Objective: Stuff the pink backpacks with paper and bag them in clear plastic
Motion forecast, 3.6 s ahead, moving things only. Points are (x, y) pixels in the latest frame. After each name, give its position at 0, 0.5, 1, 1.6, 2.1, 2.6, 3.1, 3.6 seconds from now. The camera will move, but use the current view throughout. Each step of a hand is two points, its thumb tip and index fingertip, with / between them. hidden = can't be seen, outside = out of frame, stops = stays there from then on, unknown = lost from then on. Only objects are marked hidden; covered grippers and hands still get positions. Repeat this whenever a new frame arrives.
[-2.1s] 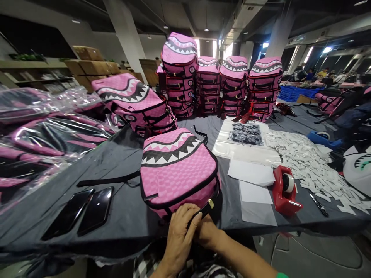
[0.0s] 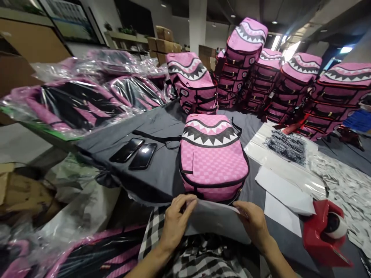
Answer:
pink shark-mouth backpack: (213, 158) (213, 158) (210, 158) (211, 160) (211, 160) (212, 150) (215, 152) (212, 153)
thin white paper sheet: (216, 219) (198, 208) (227, 204) (225, 208) (222, 211) (226, 195) (233, 194) (220, 199)
left hand: (195, 201)/(196, 201) (211, 210)/(213, 210) (211, 212)/(222, 210) (214, 214)/(221, 208) (213, 212)/(212, 211) (203, 191)/(203, 188) (208, 188)/(216, 184) (200, 195)/(208, 193)
right hand: (238, 210)/(233, 206) (234, 209)/(220, 204) (241, 191)/(243, 197) (235, 204)/(231, 199) (232, 206)/(235, 206) (237, 185)/(240, 184) (245, 174)/(244, 183) (236, 184)/(229, 187)

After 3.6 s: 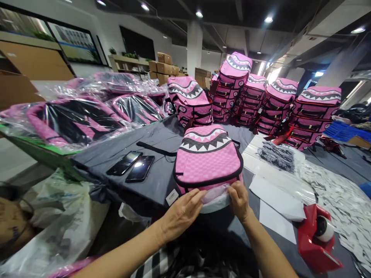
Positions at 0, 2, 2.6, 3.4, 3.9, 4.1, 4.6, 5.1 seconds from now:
pink shark-mouth backpack: (208, 162) (205, 167) (203, 168) (203, 168) (206, 168) (206, 169) (209, 170) (213, 169)
thin white paper sheet: (216, 200) (219, 216) (220, 212) (223, 210) (209, 214) (209, 216) (214, 215) (228, 220)
right hand: (231, 191)/(224, 194) (230, 220)/(224, 214) (228, 198)/(227, 203) (234, 199)/(235, 199) (216, 216)/(221, 217) (218, 216)/(221, 217) (220, 214)/(224, 216) (233, 210)/(228, 212)

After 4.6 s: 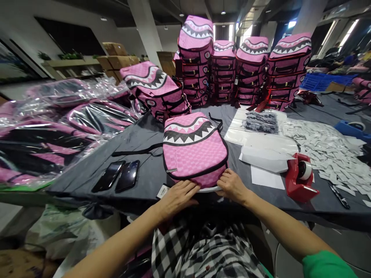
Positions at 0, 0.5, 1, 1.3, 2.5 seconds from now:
thin white paper sheet: (209, 190) (218, 190) (226, 181) stops
left hand: (196, 195)/(202, 186) (230, 173)/(229, 196) (228, 189)/(225, 189) (223, 194)/(225, 186) (227, 191)/(228, 187)
right hand: (214, 187)/(218, 188) (223, 180)/(221, 183) (318, 184)/(317, 189) (310, 180)/(310, 188) (220, 189)/(220, 191)

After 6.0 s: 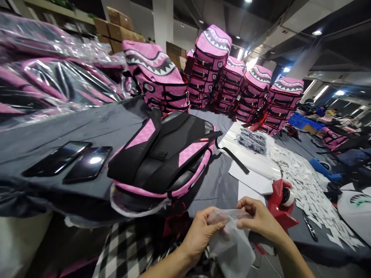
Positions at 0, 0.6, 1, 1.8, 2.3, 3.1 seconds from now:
thin white paper sheet: (231, 239) (213, 229) (201, 225) (179, 214) (166, 213) (158, 217)
left hand: (231, 219)/(228, 220) (183, 213)/(175, 205) (168, 212)/(174, 213) (171, 207)/(172, 201) (172, 201)/(171, 201) (174, 204)/(172, 203)
right hand: (232, 224)/(236, 212) (213, 210)/(222, 218) (207, 204)/(207, 209) (178, 203)/(177, 201) (181, 192)/(179, 197) (174, 213)/(171, 212)

